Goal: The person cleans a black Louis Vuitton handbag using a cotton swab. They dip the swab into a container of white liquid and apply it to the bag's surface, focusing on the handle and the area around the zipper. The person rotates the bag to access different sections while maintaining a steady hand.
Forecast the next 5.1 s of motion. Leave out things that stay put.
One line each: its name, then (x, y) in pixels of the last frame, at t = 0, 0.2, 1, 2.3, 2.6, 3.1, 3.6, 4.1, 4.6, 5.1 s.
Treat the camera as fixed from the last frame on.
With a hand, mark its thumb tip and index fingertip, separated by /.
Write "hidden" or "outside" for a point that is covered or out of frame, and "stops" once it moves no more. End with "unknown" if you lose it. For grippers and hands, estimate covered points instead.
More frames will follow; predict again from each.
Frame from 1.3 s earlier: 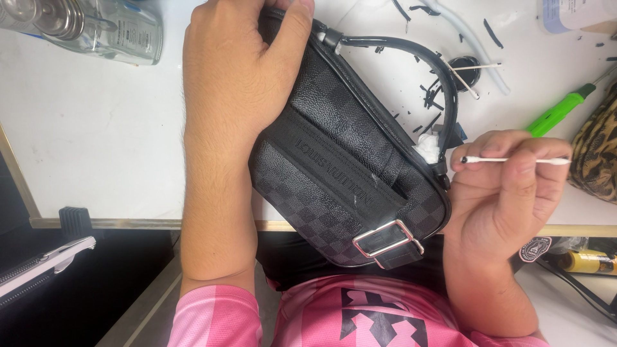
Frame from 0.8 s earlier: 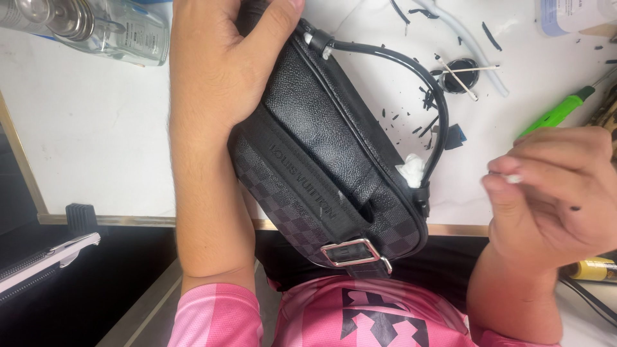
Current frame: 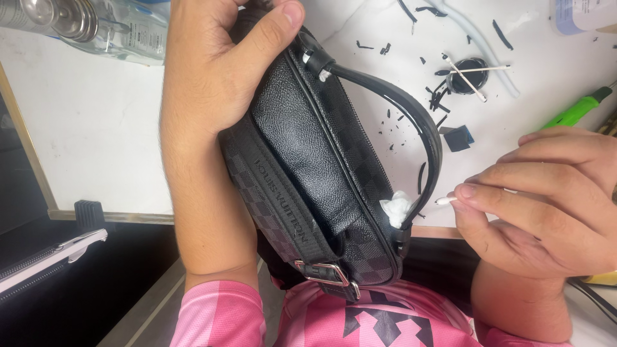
white cotton swab with black-stained tip: (479, 195) (476, 196) (475, 194) (468, 201) (466, 202) (467, 204) (464, 208) (460, 211) (457, 215) (455, 217)
right hand: (453, 181)/(468, 183) (448, 183)/(462, 184) (455, 182)/(464, 184) (452, 188)/(457, 193) (451, 189)/(457, 194) (449, 189)/(458, 195) (444, 194)/(452, 202) (442, 195)/(449, 202) (439, 198)/(448, 205) (437, 201)/(448, 204)

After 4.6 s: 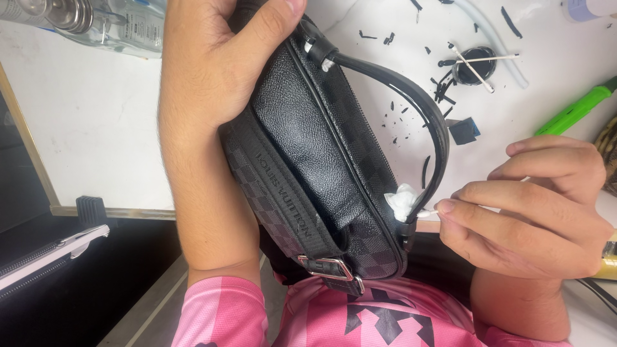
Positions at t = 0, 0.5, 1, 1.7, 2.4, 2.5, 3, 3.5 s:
black checkered Louis Vuitton handbag: (312, 154) (312, 155) (313, 152) (303, 174) (307, 170) (306, 171) (313, 166) (283, 177)
white cotton swab with black-stained tip: (461, 211) (459, 213) (495, 199) (503, 186) (509, 190) (516, 195) (548, 195) (546, 174)
left hand: (288, 10)/outside (289, 11)/(292, 0) (290, 11)/outside (325, 54)/(310, 39) (325, 50)/(305, 39) (323, 49)/(305, 39) (315, 44)/(297, 39) (185, 79)/(188, 92)
right hand: (442, 194)/(452, 202) (440, 197)/(451, 200) (468, 195)/(479, 188) (494, 186)/(506, 176) (498, 186)/(504, 185) (506, 189)/(509, 189) (547, 196)/(550, 187) (552, 185)/(545, 175)

